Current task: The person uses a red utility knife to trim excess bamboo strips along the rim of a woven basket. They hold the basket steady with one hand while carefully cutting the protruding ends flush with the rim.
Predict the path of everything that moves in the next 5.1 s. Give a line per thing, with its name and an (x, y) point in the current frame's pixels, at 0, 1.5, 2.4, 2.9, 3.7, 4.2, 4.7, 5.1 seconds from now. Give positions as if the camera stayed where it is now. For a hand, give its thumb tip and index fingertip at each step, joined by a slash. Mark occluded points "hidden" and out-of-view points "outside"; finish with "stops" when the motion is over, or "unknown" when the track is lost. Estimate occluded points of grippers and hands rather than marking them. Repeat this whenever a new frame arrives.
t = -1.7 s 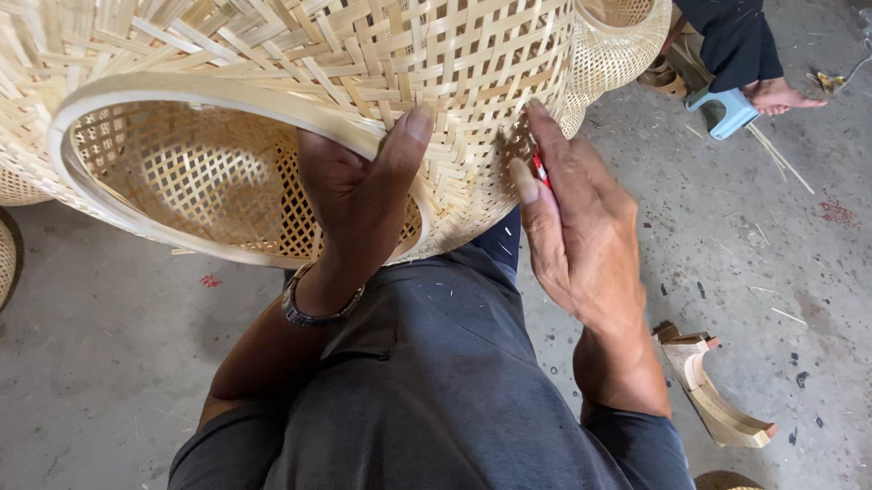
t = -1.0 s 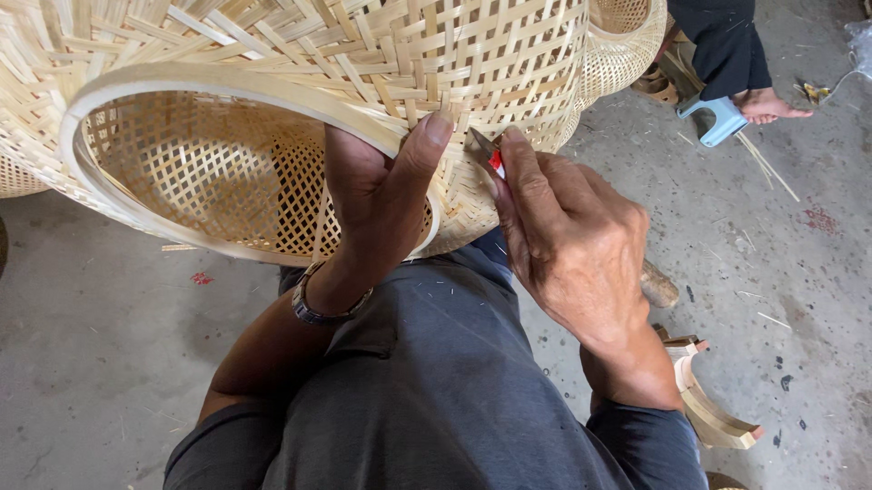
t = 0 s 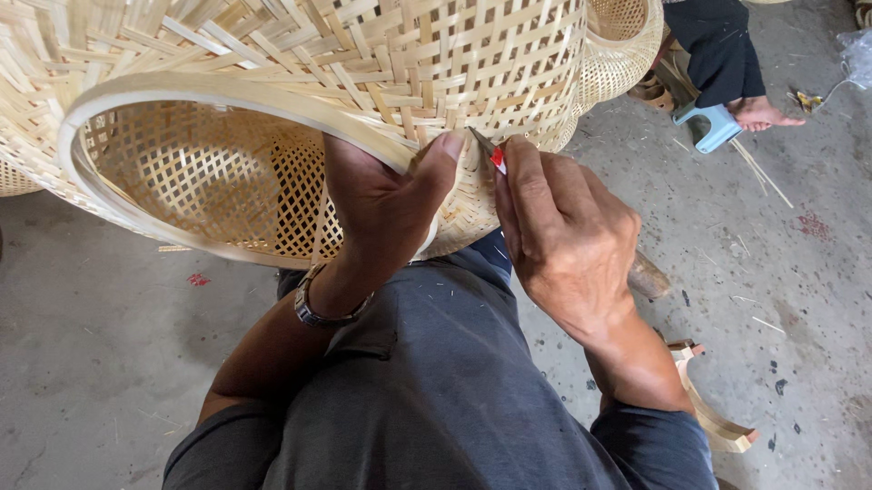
red knife with wooden handle: (499, 159) (499, 178) (496, 169) (509, 176) (489, 169) (490, 173) (488, 169) (495, 175)
left hand: (451, 143)/(416, 113) (447, 150)/(399, 112) (452, 151)/(415, 120) (456, 161)/(427, 137) (454, 160)/(437, 122) (449, 162)/(416, 128) (443, 156)/(406, 124) (446, 154)/(408, 121)
right hand: (498, 173)/(517, 141) (496, 190)/(509, 151) (497, 187)/(515, 145) (511, 190)/(521, 162) (498, 194)/(517, 149) (492, 189)/(506, 147) (488, 174)/(509, 135) (495, 186)/(508, 141)

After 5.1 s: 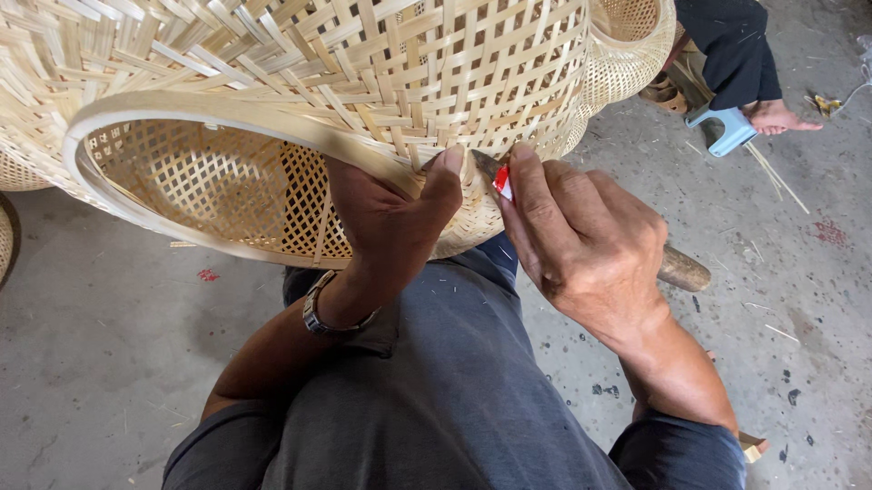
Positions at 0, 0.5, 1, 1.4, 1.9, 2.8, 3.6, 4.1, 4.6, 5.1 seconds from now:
red knife with wooden handle: (503, 181) (562, 230) (546, 201) (540, 197) (562, 174) (516, 168) (513, 166) (573, 204) (557, 190) (556, 189)
left hand: (455, 159)/(418, 125) (461, 157)/(425, 127) (462, 162)/(418, 123) (463, 163)/(423, 122) (425, 140)/(416, 120) (453, 137)/(419, 115) (455, 144)/(432, 121) (461, 152)/(430, 130) (466, 150)/(462, 146) (466, 153)/(463, 160)
right hand: (503, 192)/(517, 147) (499, 207)/(501, 166) (493, 190)/(493, 153) (486, 188)/(486, 150) (529, 161)/(520, 120) (514, 187)/(532, 147) (516, 172)/(537, 140) (513, 187)/(524, 149) (494, 180)/(511, 146) (486, 182)/(505, 142)

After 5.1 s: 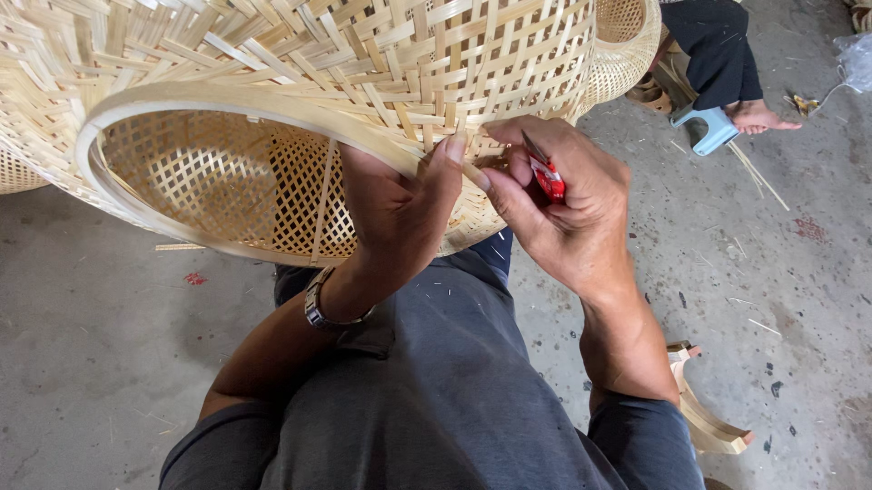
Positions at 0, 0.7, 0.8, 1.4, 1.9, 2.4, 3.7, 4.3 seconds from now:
red knife with wooden handle: (548, 178) (563, 182) (576, 180) (497, 174) (499, 156) (496, 149) (510, 184) (492, 159)
left hand: (459, 145)/(456, 153) (428, 137)/(408, 133) (426, 132)/(408, 131) (429, 132)/(404, 123) (432, 140)/(407, 106) (435, 129)/(413, 102) (425, 129)/(430, 146) (427, 132)/(431, 140)
right hand: (479, 174)/(497, 133) (495, 172)/(514, 124) (531, 169)/(538, 129) (489, 193)/(508, 161) (500, 173)/(510, 142) (497, 159)/(517, 124) (492, 189)/(520, 154) (495, 174)/(502, 137)

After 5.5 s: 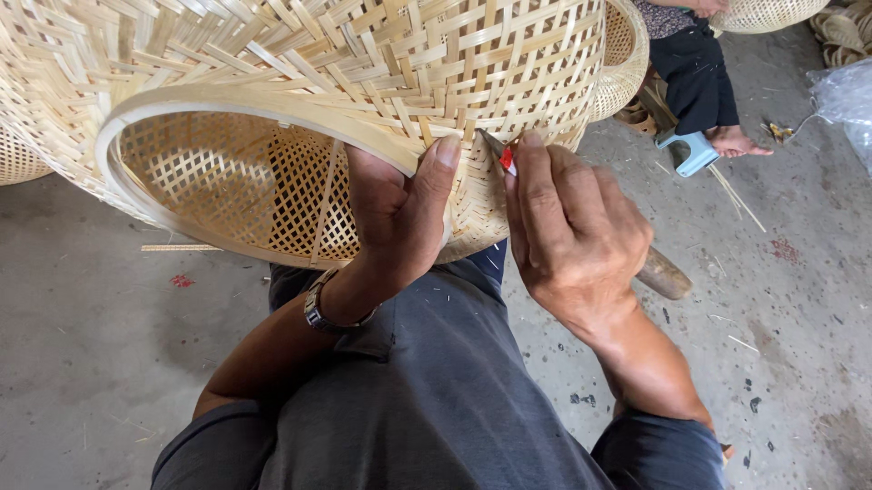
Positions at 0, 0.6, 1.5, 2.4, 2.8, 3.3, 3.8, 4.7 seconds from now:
red knife with wooden handle: (508, 161) (564, 222) (561, 178) (517, 183) (518, 182) (514, 176) (507, 180) (498, 187)
left hand: (449, 149)/(406, 102) (445, 129)/(405, 77) (465, 158)/(437, 114) (460, 160)/(446, 145) (468, 165)/(469, 166) (466, 159)/(465, 146) (471, 163)/(454, 128) (466, 150)/(445, 145)
right hand: (512, 171)/(528, 130) (511, 185)/(544, 145) (500, 169)/(514, 146) (512, 198)/(532, 159) (518, 196)/(538, 164) (520, 186)/(535, 150) (513, 191)/(535, 146) (495, 204)/(520, 178)

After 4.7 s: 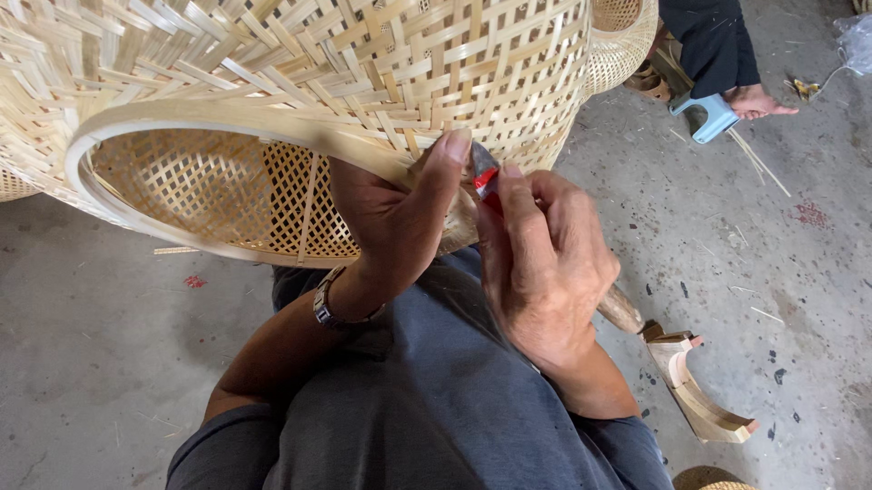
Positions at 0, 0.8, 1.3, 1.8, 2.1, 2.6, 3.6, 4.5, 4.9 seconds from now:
large woven bamboo basket: (309, 105) (297, 101) (293, 99) (303, 101) (304, 100) (302, 95) (294, 87) (300, 83) (300, 83)
red knife with wooden handle: (486, 184) (497, 173) (492, 163) (498, 160) (497, 162) (508, 165) (508, 176) (509, 166) (531, 173)
left hand: (449, 147)/(428, 142) (420, 137)/(427, 161) (434, 134)/(435, 113) (432, 149)/(433, 169) (436, 144)/(419, 117) (402, 125)/(406, 152) (401, 128)/(407, 113) (411, 123)/(421, 119) (414, 129)/(421, 136)
right hand: (484, 201)/(508, 174) (495, 189)/(501, 153) (492, 179)/(499, 138) (497, 158)/(513, 128) (497, 177)/(508, 145) (508, 179)/(519, 143) (505, 181)/(507, 154) (501, 182)/(524, 143) (487, 183)/(495, 124)

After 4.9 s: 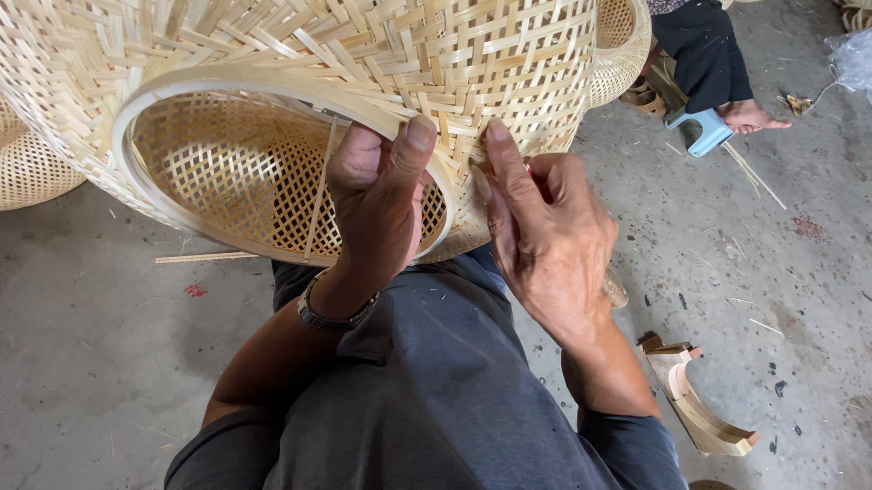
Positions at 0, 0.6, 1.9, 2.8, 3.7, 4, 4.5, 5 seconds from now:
large woven bamboo basket: (313, 88) (316, 87) (445, 148) (421, 137) (384, 144) (383, 144) (379, 141) (371, 141)
red knife with wooden handle: (529, 173) (541, 150) (643, 233) (572, 239) (549, 208) (562, 207) (582, 242) (526, 201)
left hand: (419, 131)/(425, 138) (414, 129)/(420, 130) (487, 93)/(512, 93) (518, 167)/(509, 117) (511, 161)/(503, 114) (513, 161)/(506, 110) (509, 155)/(499, 111) (503, 147)/(490, 106)
right hand: (487, 183)/(494, 127) (527, 164)/(562, 102) (645, 218)/(647, 218) (560, 244)/(587, 215) (528, 229)/(553, 160) (524, 221)/(530, 176) (519, 205)/(527, 167) (505, 207)/(531, 155)

